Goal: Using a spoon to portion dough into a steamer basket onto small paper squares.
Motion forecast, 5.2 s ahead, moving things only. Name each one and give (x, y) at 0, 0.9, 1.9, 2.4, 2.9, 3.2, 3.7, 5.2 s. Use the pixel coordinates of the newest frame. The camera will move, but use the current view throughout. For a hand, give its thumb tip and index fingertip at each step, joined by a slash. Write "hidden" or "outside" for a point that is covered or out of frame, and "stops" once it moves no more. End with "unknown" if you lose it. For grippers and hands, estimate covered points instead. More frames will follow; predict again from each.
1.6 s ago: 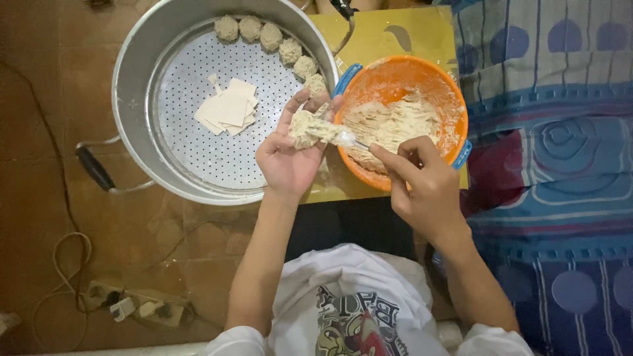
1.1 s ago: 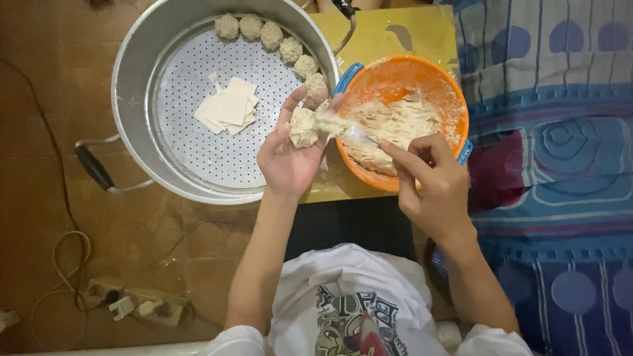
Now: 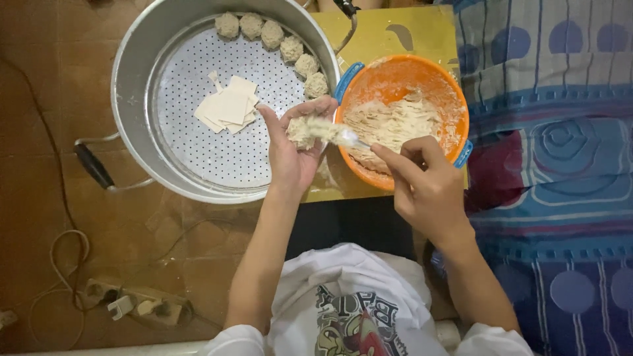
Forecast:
left hand: (255, 109)/(310, 104) (258, 104)/(312, 98) (282, 107)/(307, 89) (289, 117)/(303, 97) (285, 106)/(306, 111) (286, 105)/(306, 113) (290, 107)/(308, 105) (279, 116)/(299, 89)

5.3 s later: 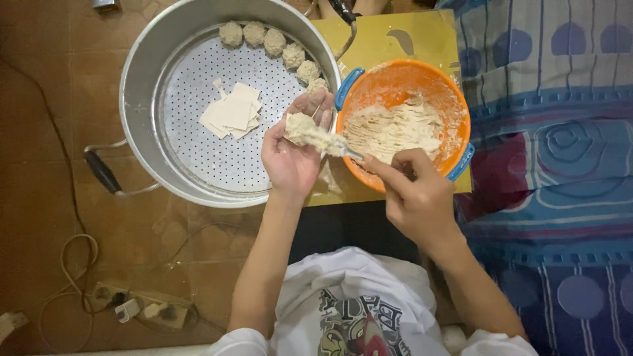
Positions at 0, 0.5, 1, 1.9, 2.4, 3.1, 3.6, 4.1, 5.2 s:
metal fork: (351, 152) (357, 147) (361, 151) (375, 125) (364, 138) (445, 131) (431, 118) (416, 107) (361, 145)
dough ball: (300, 130) (299, 132) (298, 130) (312, 125) (310, 124) (314, 127) stops
left hand: (281, 121)/(302, 93) (283, 122)/(307, 93) (283, 121)/(302, 91) (284, 123)/(305, 95) (286, 114)/(310, 93) (308, 123)/(313, 98) (314, 122)/(319, 97) (303, 118)/(315, 96) (311, 123)/(313, 96)
right hand: (389, 171)/(364, 159) (400, 163)/(375, 153) (400, 171)/(375, 158) (412, 151)/(392, 135) (406, 161)/(380, 145) (469, 129)/(463, 131) (445, 120)/(449, 125) (436, 129)/(433, 121) (400, 164)/(378, 150)

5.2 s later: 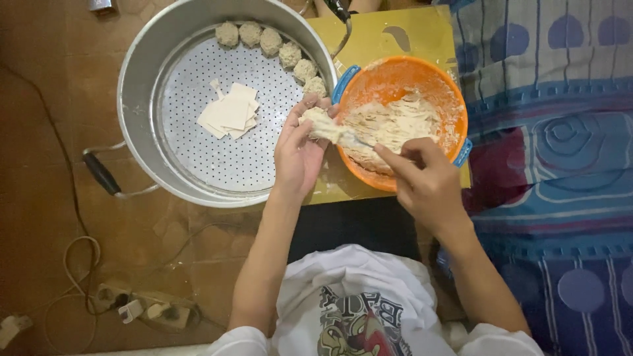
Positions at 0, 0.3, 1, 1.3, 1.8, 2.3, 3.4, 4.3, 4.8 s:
metal fork: (360, 141) (365, 140) (388, 115) (384, 117) (364, 137) (364, 136) (372, 132) (371, 138) (388, 123)
left hand: (310, 121)/(312, 95) (306, 121)/(309, 93) (317, 128)/(324, 94) (313, 125)/(322, 91) (313, 123)/(323, 92) (302, 119)/(323, 92) (297, 108)/(330, 105) (288, 108)/(323, 117) (292, 107)/(329, 118)
right hand: (398, 160)/(376, 147) (402, 157)/(382, 147) (436, 130)/(404, 116) (431, 133)/(400, 120) (406, 145)/(381, 138) (409, 145)/(384, 138) (420, 140)/(390, 132) (421, 146)/(389, 141) (431, 149)/(412, 126)

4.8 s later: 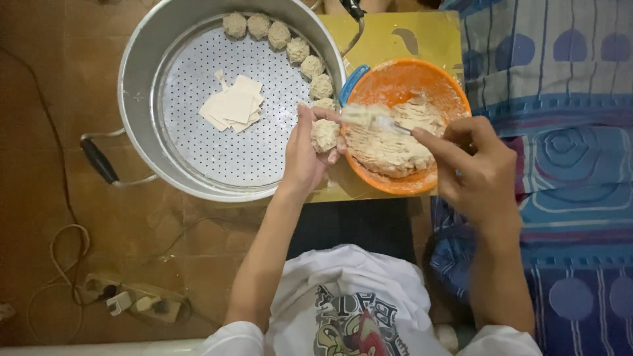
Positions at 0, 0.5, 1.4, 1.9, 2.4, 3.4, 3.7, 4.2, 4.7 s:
metal fork: (395, 126) (381, 140) (409, 128) (395, 125) (407, 118) (366, 140) (376, 140) (379, 136) (370, 130)
dough ball: (324, 135) (323, 136) (317, 128) (316, 128) (318, 129) (316, 127) (314, 127) (316, 128) (319, 127)
left hand: (299, 106)/(335, 118) (297, 107)/(334, 119) (295, 106)/(317, 105) (300, 108)/(314, 104) (294, 107)/(317, 103) (316, 112)/(316, 98) (311, 111)/(311, 95) (308, 111)/(310, 94) (311, 112)/(318, 99)
right hand: (436, 154)/(420, 130) (427, 165)/(404, 141) (425, 128)/(426, 129) (413, 127)/(413, 125) (428, 134)/(424, 127) (405, 163)/(383, 148) (411, 160)/(393, 147) (414, 153)/(396, 141) (405, 147)/(387, 137)

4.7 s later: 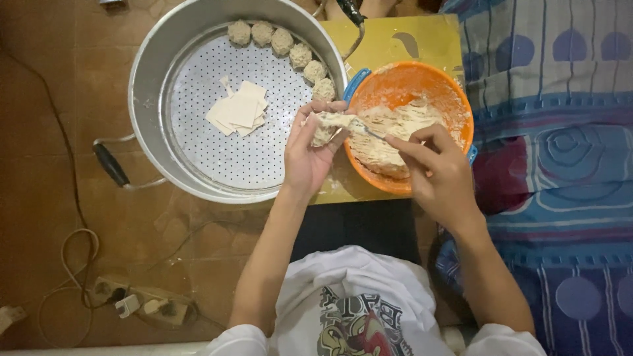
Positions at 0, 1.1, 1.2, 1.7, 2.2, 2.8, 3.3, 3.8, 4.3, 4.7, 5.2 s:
metal fork: (371, 133) (381, 131) (380, 131) (375, 128) (368, 129) (379, 127) (371, 139) (377, 129) (368, 129) (373, 126) (386, 120)
dough ball: (320, 131) (316, 128) (316, 128) (315, 128) (316, 127) (315, 129) (312, 120) (321, 121) (324, 123) (323, 123) (320, 118)
left hand: (312, 116)/(319, 103) (307, 110)/(315, 106) (309, 110)/(316, 106) (296, 104)/(316, 108) (294, 103)/(317, 107) (293, 107)/(313, 112) (280, 110)/(304, 102) (290, 110)/(314, 99) (298, 109)/(325, 100) (298, 108)/(324, 100) (296, 109)/(317, 98)
right hand: (406, 149)/(388, 139) (421, 149)/(398, 138) (420, 148)/(398, 139) (411, 144)/(389, 134) (403, 146)/(383, 136) (412, 147)/(392, 135) (408, 155)/(387, 147) (415, 153)/(394, 137) (412, 148)/(382, 135) (420, 145)/(390, 132) (431, 145)/(401, 129)

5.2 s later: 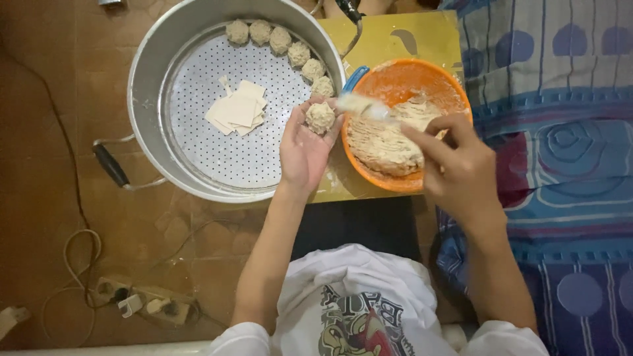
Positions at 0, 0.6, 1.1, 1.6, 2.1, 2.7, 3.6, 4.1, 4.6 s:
metal fork: (386, 119) (373, 129) (367, 117) (360, 118) (368, 131) (357, 141) (354, 138) (343, 145) (351, 138)
left hand: (295, 108)/(317, 97) (292, 109)/(312, 96) (292, 108)/(315, 99) (288, 109)/(311, 99) (280, 109)/(306, 96) (285, 108)/(308, 99) (283, 112)/(308, 101) stops
right hand: (431, 144)/(400, 128) (418, 150)/(390, 137) (410, 138)/(381, 123) (404, 140)/(377, 132) (406, 154)/(382, 139) (398, 166)/(370, 153) (395, 167)/(363, 146) (388, 175)/(355, 155) (393, 166)/(361, 149)

